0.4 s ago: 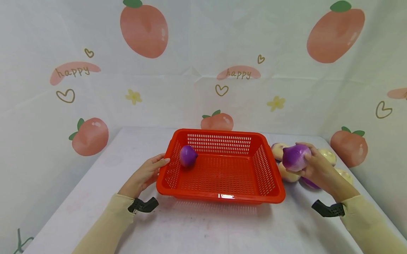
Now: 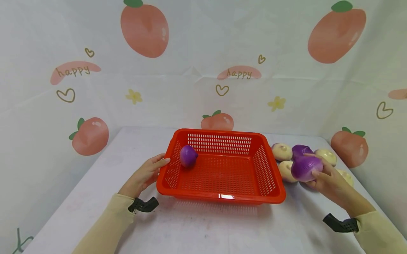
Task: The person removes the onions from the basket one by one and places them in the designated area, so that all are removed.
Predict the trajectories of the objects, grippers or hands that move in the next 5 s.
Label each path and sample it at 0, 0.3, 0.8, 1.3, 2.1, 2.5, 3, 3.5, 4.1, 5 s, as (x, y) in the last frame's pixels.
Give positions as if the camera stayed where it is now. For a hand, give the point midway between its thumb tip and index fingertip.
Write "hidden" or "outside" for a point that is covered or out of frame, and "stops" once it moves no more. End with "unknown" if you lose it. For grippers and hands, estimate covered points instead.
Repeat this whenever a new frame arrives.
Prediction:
purple onion with pale underside: (307, 168) (306, 176) (303, 183) (299, 192) (292, 194) (294, 196) stops
right hand: (309, 164) (308, 172) (308, 183) (300, 189) (296, 194) (299, 194) (303, 195) (304, 195) (305, 195) (314, 180)

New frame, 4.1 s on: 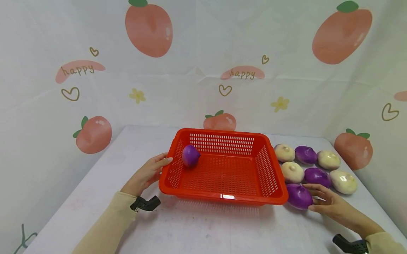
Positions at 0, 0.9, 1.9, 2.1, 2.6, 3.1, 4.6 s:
purple onion: (191, 156) (191, 156) (191, 156) (191, 156) (191, 156) (191, 156) (204, 151)
right hand: (307, 197) (317, 182) (222, 132) (208, 136) (193, 150) (190, 154) (200, 153)

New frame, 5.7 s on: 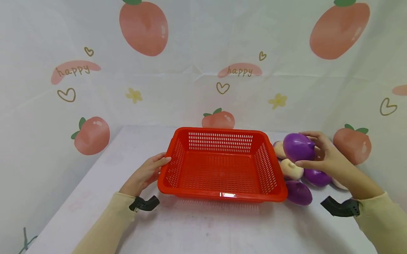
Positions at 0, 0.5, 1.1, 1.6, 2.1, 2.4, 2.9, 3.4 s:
purple onion: (299, 148) (332, 168) (329, 191) (328, 196) (328, 199) (327, 198) (327, 199) hidden
right hand: (299, 148) (333, 166) (331, 190) (327, 194) stops

